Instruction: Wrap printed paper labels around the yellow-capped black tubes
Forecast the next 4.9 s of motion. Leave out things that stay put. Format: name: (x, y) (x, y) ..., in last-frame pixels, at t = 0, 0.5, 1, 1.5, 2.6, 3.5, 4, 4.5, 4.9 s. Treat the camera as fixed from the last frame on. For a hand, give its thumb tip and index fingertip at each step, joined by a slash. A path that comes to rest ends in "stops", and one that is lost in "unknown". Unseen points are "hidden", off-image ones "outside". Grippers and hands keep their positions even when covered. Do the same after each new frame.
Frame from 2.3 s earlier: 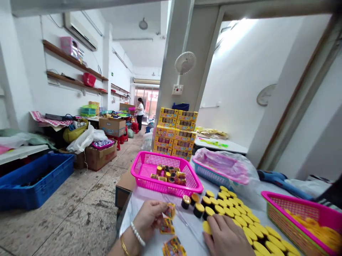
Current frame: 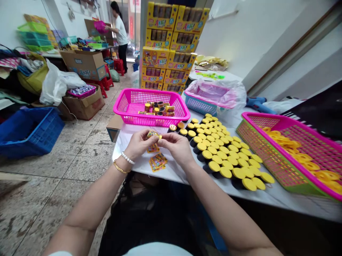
yellow-capped black tube: (156, 137) (156, 142) (153, 144) (162, 109) hidden hidden hidden hidden hidden
yellow-capped black tube: (183, 134) (183, 134) (183, 134) (183, 134) (183, 134) (183, 134) (178, 130) (173, 125) (161, 131)
printed yellow label: (152, 135) (153, 142) (150, 145) (159, 108) hidden hidden hidden hidden hidden
printed yellow label: hidden hidden hidden hidden (149, 135) (153, 135) (155, 138) (154, 134) (151, 133)
left hand: (162, 139)/(157, 137) (161, 136)/(156, 142) (153, 129)/(150, 144) (144, 123)/(147, 130) (150, 133)/(146, 132) (153, 133)/(150, 135) (155, 134)/(150, 137) (152, 133)/(151, 134) (151, 129)/(149, 134)
right hand: (158, 141)/(159, 138) (157, 141)/(157, 135) (153, 144)/(153, 136) (160, 111)/(165, 105) (147, 132)/(154, 137) (153, 130)/(156, 140) (182, 132)/(184, 129) (175, 124)/(176, 119) (166, 128)/(165, 129)

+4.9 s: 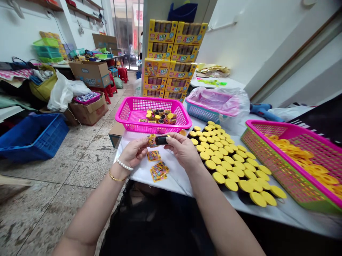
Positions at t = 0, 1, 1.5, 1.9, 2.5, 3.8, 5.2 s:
printed yellow label: (152, 141) (151, 142) (153, 141) (154, 140) (157, 138) (160, 139) hidden
left hand: (151, 137)/(150, 142) (151, 139)/(151, 140) (152, 139)/(151, 142) (152, 137)/(151, 136) (165, 144)/(164, 139) (163, 133)/(160, 139) (159, 142)/(156, 143)
right hand: (166, 137)/(165, 137) (159, 142)/(164, 140) (160, 141)/(165, 140) (158, 145)/(164, 138) (164, 144)/(164, 137) (162, 145)/(164, 135) (168, 134)/(168, 138)

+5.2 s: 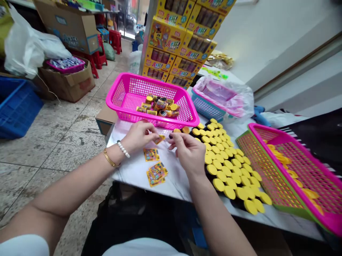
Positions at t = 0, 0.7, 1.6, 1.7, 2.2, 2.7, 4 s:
yellow-capped black tube: (177, 132) (177, 132) (177, 132) (177, 132) (175, 137) (169, 150) (169, 149)
printed yellow label: (159, 139) (167, 136) (165, 135) (163, 136) (159, 141) (163, 134) (168, 134)
left hand: (158, 138)/(156, 139) (162, 125)/(156, 134) (167, 134)/(159, 133) (167, 134)/(160, 136) (167, 134)/(154, 139) (166, 131)/(158, 138) (168, 131)/(157, 131)
right hand: (174, 133)/(171, 136) (168, 132)/(163, 138) (163, 135)/(159, 144) (168, 133)/(165, 141) (170, 137)/(174, 135) (165, 138)/(163, 142) (170, 136)/(170, 146)

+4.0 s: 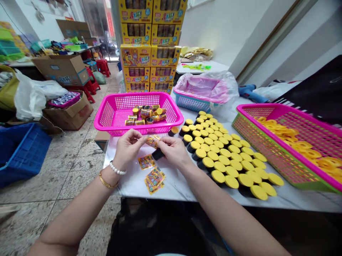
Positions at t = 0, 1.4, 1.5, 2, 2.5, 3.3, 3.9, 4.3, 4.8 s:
yellow-capped black tube: (158, 154) (159, 138) (157, 139) (156, 140) (155, 143) (149, 147) (148, 145) (148, 144) (148, 150)
printed yellow label: (153, 141) (144, 137) (145, 138) (146, 140) (147, 142) (145, 147) (146, 145) (146, 144) (146, 150)
left hand: (150, 138)/(142, 141) (144, 135)/(141, 138) (145, 136)/(142, 138) (146, 137)/(144, 140) (146, 135)/(146, 143) (152, 150)/(154, 142) (151, 147)/(151, 143) (150, 143)/(150, 143) (150, 140)/(150, 153)
right hand: (157, 142)/(160, 151) (159, 138)/(161, 133) (159, 140)/(160, 133) (156, 141)/(157, 137) (152, 146)/(155, 140) (148, 153)/(151, 140) (151, 150)/(155, 144) (149, 152)/(154, 143) (150, 155)/(150, 139)

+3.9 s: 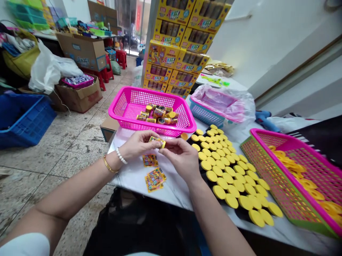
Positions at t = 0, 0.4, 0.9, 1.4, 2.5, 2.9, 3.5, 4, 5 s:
yellow-capped black tube: (158, 143) (158, 142) (157, 148) (162, 126) hidden hidden hidden hidden hidden
printed yellow label: (156, 142) (155, 142) (154, 148) (159, 125) hidden hidden hidden hidden hidden
printed yellow label: hidden hidden hidden hidden (162, 142) (159, 143) (160, 140) (161, 141) (155, 143)
left hand: (162, 146)/(161, 142) (162, 141)/(159, 142) (162, 138)/(156, 151) (158, 136)/(150, 143) (155, 129)/(149, 138) (160, 137)/(156, 141) (159, 138)/(155, 138) (163, 144)/(159, 140) (157, 137)/(152, 140)
right hand: (159, 149)/(165, 144) (157, 150)/(164, 143) (158, 153)/(161, 138) (160, 137)/(167, 124) (165, 135)/(163, 147) (162, 137)/(162, 149) (163, 137)/(163, 149) (162, 139)/(162, 152) (177, 140)/(181, 138)

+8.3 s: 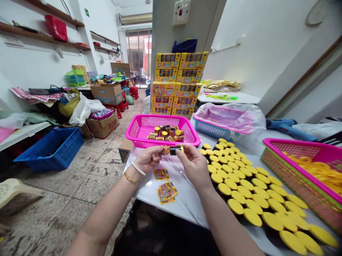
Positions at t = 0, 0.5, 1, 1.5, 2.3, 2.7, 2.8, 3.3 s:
yellow-capped black tube: (177, 150) (175, 154) (176, 153) (175, 154) (176, 156) (180, 153) (175, 153) (166, 155)
left hand: (165, 150)/(163, 152) (165, 147)/(161, 152) (166, 147)/(163, 151) (167, 147)/(163, 151) (166, 147)/(163, 152) (167, 148)/(167, 148) (169, 151)/(170, 149) (170, 157)/(169, 154)
right hand: (177, 150)/(178, 147) (173, 155)/(177, 152) (174, 156)/(177, 150) (178, 150)/(180, 152) (174, 154)/(179, 153) (176, 154)/(180, 151) (173, 156)/(176, 152) (169, 159)/(170, 153)

